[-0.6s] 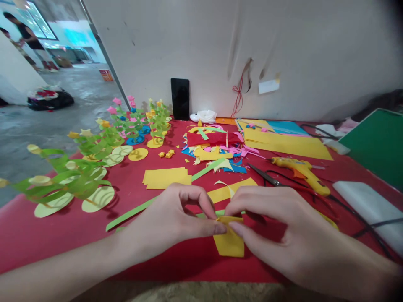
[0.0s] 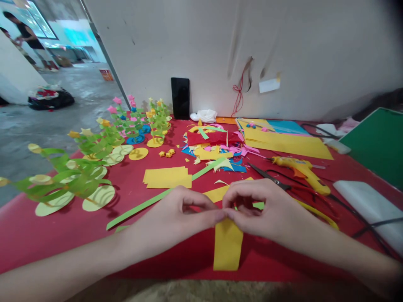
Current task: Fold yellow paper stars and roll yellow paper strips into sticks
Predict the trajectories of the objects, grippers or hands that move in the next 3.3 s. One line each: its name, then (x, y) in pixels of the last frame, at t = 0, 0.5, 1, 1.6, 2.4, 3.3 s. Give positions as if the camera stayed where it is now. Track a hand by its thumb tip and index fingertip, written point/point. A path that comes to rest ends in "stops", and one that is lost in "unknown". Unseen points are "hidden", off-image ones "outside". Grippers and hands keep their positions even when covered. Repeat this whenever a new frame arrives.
yellow paper strip (rolls into a stick): (228, 241) (222, 255) (211, 250) (203, 259) (209, 254) (201, 261)
left hand: (226, 217)/(223, 227) (221, 214)/(219, 222) (225, 223)/(222, 224) (225, 224)/(222, 228) (227, 217)/(223, 238) (228, 227)/(233, 236)
right hand: (228, 213)/(227, 219) (227, 202)/(227, 212) (227, 213)/(228, 218) (228, 215)/(227, 220) (228, 206)/(229, 213) (229, 215)/(228, 221)

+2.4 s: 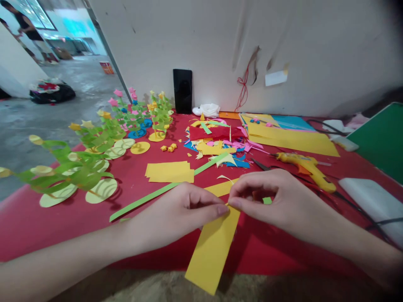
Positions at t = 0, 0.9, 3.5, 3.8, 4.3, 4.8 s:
yellow paper strip (rolls into a stick): (213, 247) (204, 254) (198, 242) (201, 257) (196, 244) (216, 256)
left hand: (231, 212)/(227, 232) (232, 222)/(237, 231) (226, 213)/(231, 243) (227, 224)/(231, 239) (220, 211)/(216, 226) (226, 219)/(219, 220)
right hand: (232, 201)/(233, 208) (233, 210)/(232, 216) (249, 215)/(244, 203) (237, 206)/(236, 212) (230, 209)/(232, 211) (228, 211)/(230, 218)

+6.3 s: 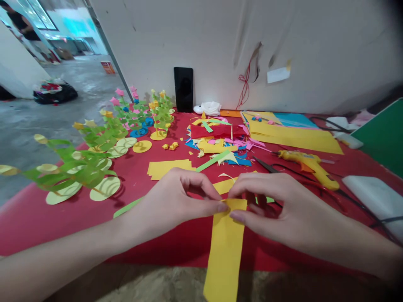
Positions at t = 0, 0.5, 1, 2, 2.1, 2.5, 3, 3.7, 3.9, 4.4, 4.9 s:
yellow paper strip (rolls into a stick): (225, 250) (217, 256) (212, 235) (213, 255) (214, 253) (208, 260) (208, 257) (207, 256) (214, 253) (209, 251) (204, 251)
left hand: (227, 206)/(219, 209) (234, 221)/(227, 220) (220, 204)/(220, 213) (232, 216)/(222, 222) (230, 214)/(224, 225) (227, 221)/(222, 230) (228, 217)/(229, 227) (229, 217)/(228, 224) (230, 211)/(228, 233) (231, 218)/(230, 222) (229, 220)/(230, 219)
right hand: (234, 214)/(230, 209) (233, 210)/(233, 218) (226, 207)/(225, 208) (231, 211)/(230, 217) (231, 210)/(230, 216) (231, 217)/(229, 222) (230, 209)/(226, 215) (233, 206)/(230, 212) (232, 202)/(231, 208) (231, 204)/(233, 208) (235, 214)/(234, 213)

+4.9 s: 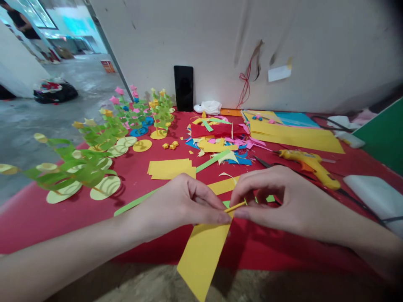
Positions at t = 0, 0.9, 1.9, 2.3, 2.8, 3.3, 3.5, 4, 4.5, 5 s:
yellow paper strip (rolls into a stick): (205, 250) (211, 249) (218, 253) (216, 251) (228, 236) (232, 233) (232, 229) (232, 206) (234, 209) (237, 204)
left hand: (230, 219)/(230, 218) (231, 226)/(229, 224) (235, 233)/(237, 239) (236, 242)/(235, 231) (235, 252)/(236, 243) (235, 248)/(240, 243) (237, 246)/(242, 240) (238, 237)/(227, 221) (241, 241)/(226, 225) (243, 238)/(221, 223)
right hand: (235, 213)/(234, 212) (238, 208)/(238, 214) (245, 211)/(243, 216) (243, 212)/(245, 219) (251, 209)/(246, 209) (255, 213)/(253, 214) (255, 211)/(253, 210) (238, 193)/(241, 196) (246, 184)/(242, 186) (247, 182)/(253, 186)

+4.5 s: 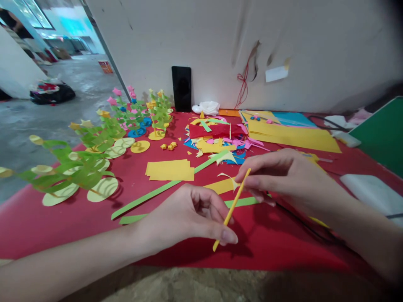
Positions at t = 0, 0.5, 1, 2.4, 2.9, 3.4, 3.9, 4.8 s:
yellow paper strip (rolls into a stick): (232, 210) (234, 204) (238, 214) (238, 215) (240, 208) (243, 204) (243, 206) (243, 216)
left hand: (238, 242)/(223, 225) (241, 238)/(219, 223) (239, 251)/(226, 237) (239, 243)/(241, 238) (238, 239)/(237, 237) (241, 244)/(229, 234) (244, 245)/(229, 237) (241, 248)/(259, 247)
right hand: (243, 184)/(240, 186) (245, 183)/(250, 186) (250, 184)/(240, 186) (259, 170)/(260, 172) (253, 177)/(246, 177) (254, 180)/(262, 188) (254, 183)/(259, 186) (256, 174)/(260, 180)

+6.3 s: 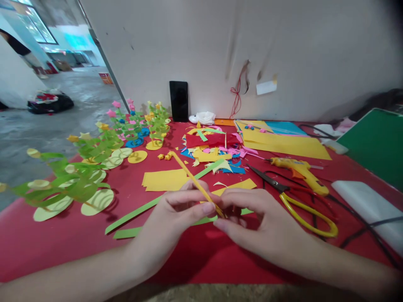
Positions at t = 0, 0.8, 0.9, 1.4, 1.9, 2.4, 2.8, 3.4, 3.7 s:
yellow paper strip (rolls into a stick): (198, 185) (206, 233) (206, 254) (229, 233) (226, 224) (224, 217) (223, 216) (213, 211) (201, 188)
left hand: (211, 206)/(219, 208) (224, 218)/(239, 242) (228, 231)/(246, 263) (229, 236)/(233, 251) (227, 227)/(233, 243) (224, 220)/(228, 230) (223, 218)/(225, 226) (220, 210)/(222, 214) (202, 186)/(201, 179)
right hand: (219, 218)/(216, 224) (243, 234)/(241, 245) (244, 243)/(239, 252) (233, 228)/(236, 244) (233, 226)/(232, 229) (235, 217)/(232, 223) (233, 215)/(230, 220) (233, 170)/(237, 187) (222, 193)/(228, 212)

